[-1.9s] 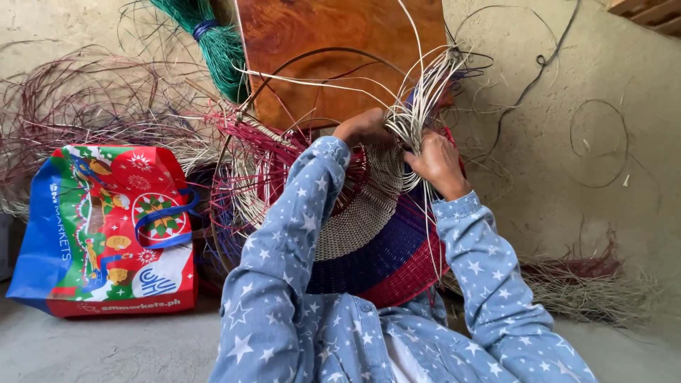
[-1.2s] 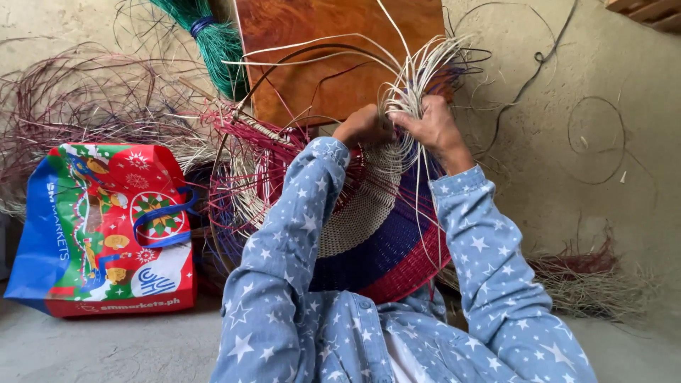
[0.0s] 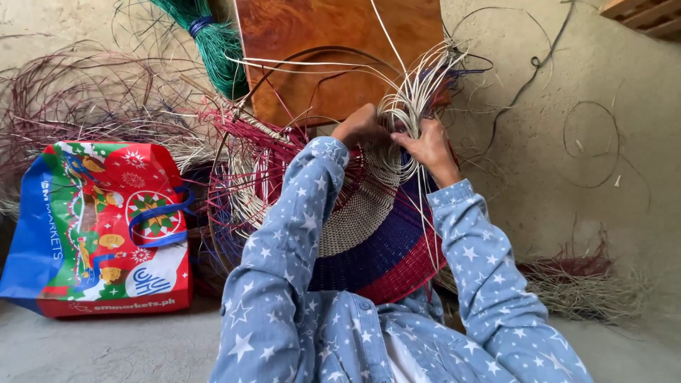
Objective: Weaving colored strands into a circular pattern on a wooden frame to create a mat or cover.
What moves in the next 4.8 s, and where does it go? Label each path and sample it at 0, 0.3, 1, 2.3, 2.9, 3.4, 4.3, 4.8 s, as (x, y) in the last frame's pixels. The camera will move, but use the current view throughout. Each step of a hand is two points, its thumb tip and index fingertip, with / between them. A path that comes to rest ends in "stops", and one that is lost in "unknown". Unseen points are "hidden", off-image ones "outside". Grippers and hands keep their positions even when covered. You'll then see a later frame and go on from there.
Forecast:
bunch of cream strands: (413, 104) (411, 111) (415, 122) (417, 108) (417, 100) (419, 105) (409, 90) (415, 110)
right hand: (395, 138)/(402, 139) (387, 153)/(393, 153) (397, 155)/(402, 164) (399, 150)/(408, 152) (403, 130)/(399, 136) (400, 139)/(402, 133) (388, 119)/(393, 121) (399, 147)/(414, 154)

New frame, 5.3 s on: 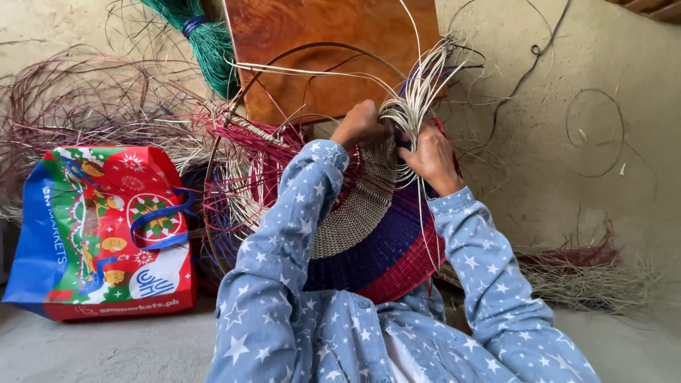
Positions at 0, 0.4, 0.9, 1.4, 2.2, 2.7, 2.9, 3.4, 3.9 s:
round woven mat on hoop frame: (340, 207) (339, 207) (340, 208) (340, 209) (340, 211) (341, 202) (342, 198) (334, 191) (370, 231)
bunch of cream strands: (413, 106) (412, 108) (421, 97) (414, 92) (408, 97) (436, 98) (473, 105) (589, 146) (624, 152)
left hand: (394, 137)/(377, 126) (395, 133)/(377, 124) (393, 134)/(380, 126) (391, 131)/(379, 126) (388, 125)/(380, 128) (392, 125)/(375, 120) (385, 125)/(374, 122) (374, 124)/(360, 119) (483, 93)/outside
right hand: (399, 150)/(410, 141) (396, 152)/(406, 147) (406, 128)/(401, 125) (392, 117)/(403, 129) (391, 132)/(396, 129) (493, 126)/(426, 99) (554, 146)/(458, 94) outside (596, 208)/(595, 126)

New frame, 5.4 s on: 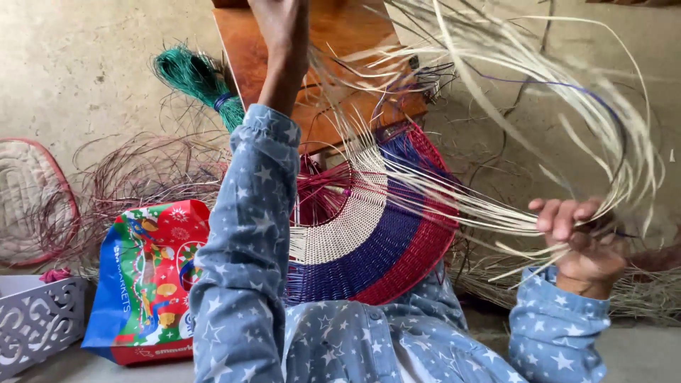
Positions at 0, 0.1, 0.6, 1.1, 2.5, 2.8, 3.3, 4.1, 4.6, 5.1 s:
bunch of cream strands: (575, 160) (521, 146) (372, 162) (680, 169) (413, 166) (400, 170) (367, 158) (359, 157) (360, 145) (354, 143)
right hand: (569, 238)/(570, 215) (555, 245)/(551, 226) (480, 256)/(476, 245) (597, 260)/(612, 214) (476, 256)/(468, 267) (491, 260)/(491, 269) (492, 274)/(492, 278) (435, 199)/(433, 194) (358, 230)/(355, 224) (361, 234)/(355, 226)

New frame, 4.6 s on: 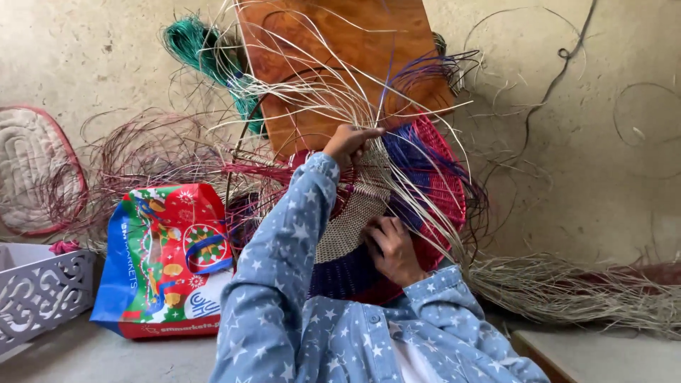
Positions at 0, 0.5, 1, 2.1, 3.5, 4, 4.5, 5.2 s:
round woven mat on hoop frame: (351, 218) (350, 218) (336, 226) (349, 232) (345, 226) (348, 227) (350, 229) (355, 228)
bunch of cream strands: (375, 144) (369, 145) (360, 147) stops
right hand: (366, 237)/(364, 231) (370, 241)/(364, 233) (360, 245)/(356, 236) (378, 239)/(375, 231) (331, 142)/(325, 135) (328, 134)/(320, 145) (326, 136)/(316, 144) (425, 192)/(416, 185)

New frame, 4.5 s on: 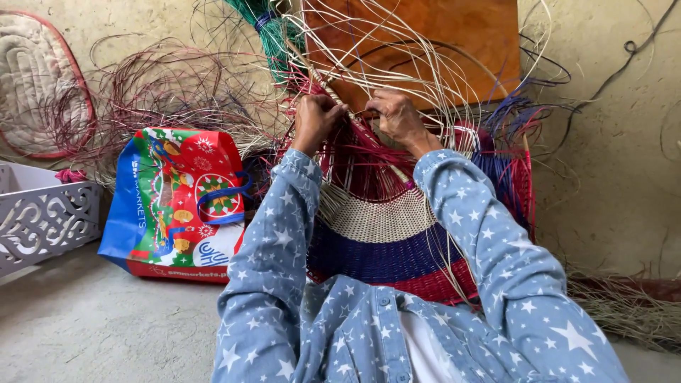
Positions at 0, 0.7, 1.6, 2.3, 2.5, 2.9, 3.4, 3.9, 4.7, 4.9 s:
round woven mat on hoop frame: (392, 207) (398, 207) (411, 206) (405, 206) (400, 208) (399, 210) (396, 210) (391, 209) (385, 212) (385, 215)
bunch of cream strands: (443, 115) (443, 115) (470, 149) (451, 172) (446, 171) (447, 174) (440, 177) (436, 179) stops
bunch of blue strands: (513, 115) (513, 115) (513, 115) (513, 115) (513, 115) (513, 115) (513, 115) (501, 105) (495, 128) (492, 128)
left hand: (346, 110)/(341, 111) (387, 182)/(381, 179) (459, 140)/(457, 136) (469, 154)/(457, 148) (461, 158)/(456, 153) (459, 158)/(452, 155) (453, 159)/(452, 159) (453, 162)/(451, 163) (451, 162)/(447, 156) (453, 163)/(452, 157)
right hand: (379, 105)/(367, 112) (480, 182)/(472, 174) (460, 224)/(456, 217) (471, 194)/(470, 191) (473, 192)/(477, 190) (464, 190)/(468, 188) (468, 181)/(474, 173) (467, 128)/(472, 129) (518, 199)/(529, 190) (482, 172)/(492, 163)

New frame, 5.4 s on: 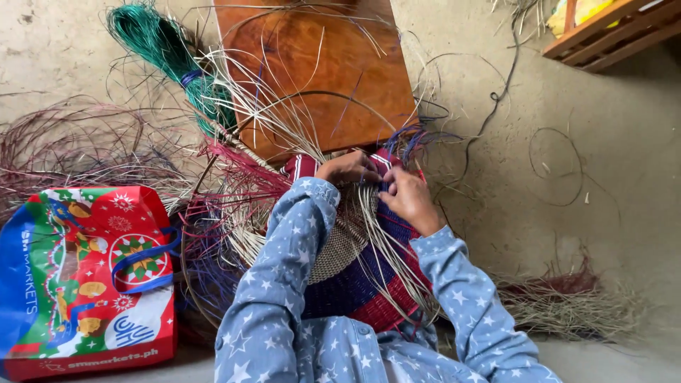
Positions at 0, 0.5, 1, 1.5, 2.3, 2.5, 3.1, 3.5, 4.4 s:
right hand: (385, 192)/(388, 179) (384, 194)/(391, 188) (390, 188)/(394, 185) (389, 175)/(387, 185) (384, 176)/(389, 176) (392, 180)/(395, 186) (382, 177)/(387, 174) (391, 173)/(391, 175) (396, 155)/(401, 158)

